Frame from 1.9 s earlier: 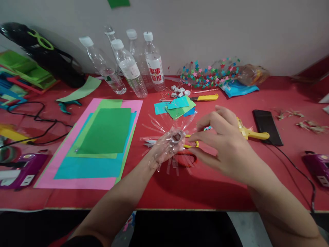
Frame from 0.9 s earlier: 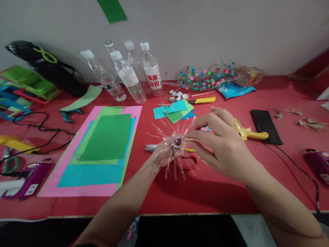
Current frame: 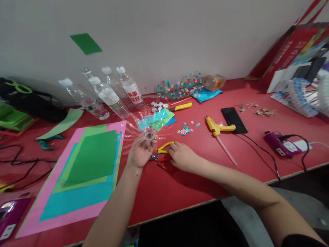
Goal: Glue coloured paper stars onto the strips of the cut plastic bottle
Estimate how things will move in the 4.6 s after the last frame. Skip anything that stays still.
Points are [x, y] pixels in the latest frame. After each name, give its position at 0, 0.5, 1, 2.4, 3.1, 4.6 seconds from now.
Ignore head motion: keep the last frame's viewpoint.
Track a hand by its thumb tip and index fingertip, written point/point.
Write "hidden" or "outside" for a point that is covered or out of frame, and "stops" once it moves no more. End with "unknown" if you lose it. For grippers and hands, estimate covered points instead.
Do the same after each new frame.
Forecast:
clear plastic bottle top cut into strips: [150, 136] [165, 139] [173, 137] [173, 150] [175, 149] [175, 149]
scissors with yellow and red handles: [156, 156] [156, 156] [156, 156] [144, 144] [149, 141] [149, 141]
yellow hot glue gun: [213, 126] [213, 126] [213, 126] [213, 126] [213, 126] [203, 115]
left hand: [148, 136]/[149, 131] [165, 144]/[162, 134] [174, 143]/[169, 137] [157, 134]/[163, 135] [166, 138]/[165, 133] [178, 132]/[180, 130]
right hand: [172, 159]/[169, 154] [170, 152]/[171, 155] [174, 146]/[174, 131] [179, 156]/[173, 139] [201, 130]/[197, 129] [197, 122]/[198, 123]

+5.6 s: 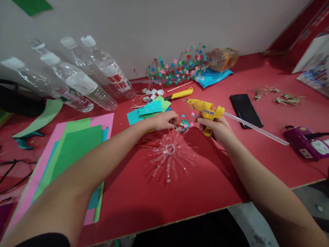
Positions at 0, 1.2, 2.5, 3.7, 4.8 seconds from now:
yellow hot glue gun: [207, 110] [217, 122] [208, 119] [206, 142] [202, 137]
light green paper star: hidden [189, 142] [232, 203] [160, 119] [161, 120]
left hand: [173, 127]/[175, 125] [183, 144]/[187, 145] [235, 207]/[223, 206] [158, 122]/[159, 124] [157, 123]/[162, 128]
right hand: [197, 119]/[198, 118] [193, 139]/[197, 132] [196, 126]/[200, 124] [190, 149]/[193, 149] [188, 146]/[194, 148]

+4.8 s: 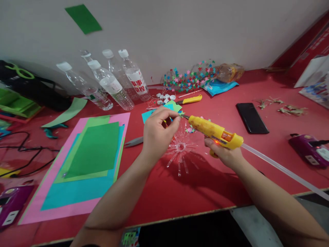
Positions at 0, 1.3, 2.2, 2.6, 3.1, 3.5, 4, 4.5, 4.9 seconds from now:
yellow hot glue gun: [215, 132] [218, 125] [213, 130] [212, 137] stops
light green paper star: [180, 115] hidden [166, 133] [172, 152] [186, 162] [181, 157] [180, 137] [180, 144] [179, 144]
left hand: [177, 118]/[181, 122] [180, 118]/[185, 119] [165, 133]/[166, 134] [172, 154]/[172, 153] [188, 166]/[187, 166] [181, 158]/[181, 161] [174, 137]/[179, 136] [178, 141]/[182, 138] [177, 141]/[179, 141]
right hand: [202, 139]/[206, 143] [209, 127]/[207, 131] [215, 136]/[220, 140] [215, 142]/[223, 144] [191, 165]/[189, 167] [186, 160]/[184, 161] [191, 137]/[192, 138] [184, 144]/[183, 144] [183, 143]/[182, 145]

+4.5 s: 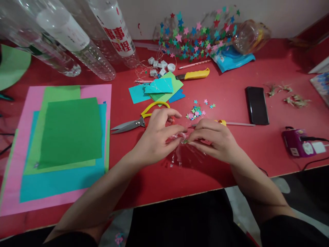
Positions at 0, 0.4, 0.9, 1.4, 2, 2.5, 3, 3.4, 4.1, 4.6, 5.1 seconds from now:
left hand: [182, 135]/[186, 132] [179, 134]/[183, 136] [178, 134]/[183, 137] [179, 136]/[184, 137] [179, 136]/[183, 135] [178, 134]/[180, 134] [181, 137]/[184, 135] [180, 136]/[182, 136] stops
right hand: [190, 143]/[189, 143] [189, 140]/[187, 141] [191, 142]/[186, 141] [191, 141]/[186, 140] [189, 139]/[187, 136] [183, 139]/[185, 136] [184, 136]/[187, 139] [183, 136]/[187, 142] [185, 137]/[188, 141] [184, 137]/[188, 142] [182, 139]/[184, 140]

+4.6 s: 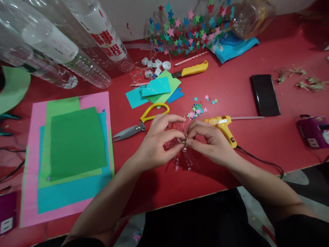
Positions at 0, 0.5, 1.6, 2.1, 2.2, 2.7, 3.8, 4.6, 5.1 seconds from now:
left hand: [183, 141]/[184, 141] [180, 138]/[182, 139] [176, 137]/[182, 134] [176, 137]/[180, 134] [180, 139]/[184, 135] [179, 136]/[180, 135] [189, 140]/[191, 145] [156, 121]/[153, 113] [153, 121]/[149, 117]
right hand: [186, 140]/[190, 145] [184, 143]/[186, 143] [204, 130]/[203, 133] [225, 115]/[226, 124] [233, 113]/[232, 126] [212, 120]/[212, 125] [201, 150]/[188, 139] [212, 110]/[209, 110] [212, 105]/[210, 106]

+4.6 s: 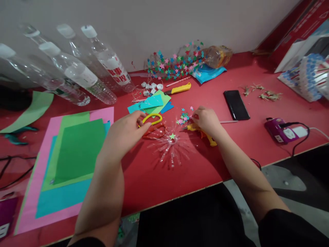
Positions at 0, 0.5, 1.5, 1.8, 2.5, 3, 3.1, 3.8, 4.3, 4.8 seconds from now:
yellow hot glue gun: [200, 128] [200, 128] [200, 128] [200, 128] [200, 128] [201, 127] [200, 127] [209, 107] [197, 132] [196, 131]
pink paper star: hidden hidden hidden [191, 108] [171, 124] [163, 120] [165, 120] [162, 119] stops
left hand: [149, 123]/[147, 118] [147, 122]/[144, 120] [152, 124]/[150, 120] [153, 124]/[151, 122] [170, 124]/[173, 130] [161, 122]/[161, 130] [164, 123]/[164, 130] [161, 122]/[161, 129] stops
right hand: [195, 116]/[194, 117] [195, 113]/[195, 114] [195, 115]/[194, 116] [196, 115]/[195, 117] [174, 129]/[169, 128] [206, 132]/[213, 133] [205, 133]/[211, 134] [201, 117]/[197, 120] [184, 137]/[191, 142] [182, 137]/[194, 141]

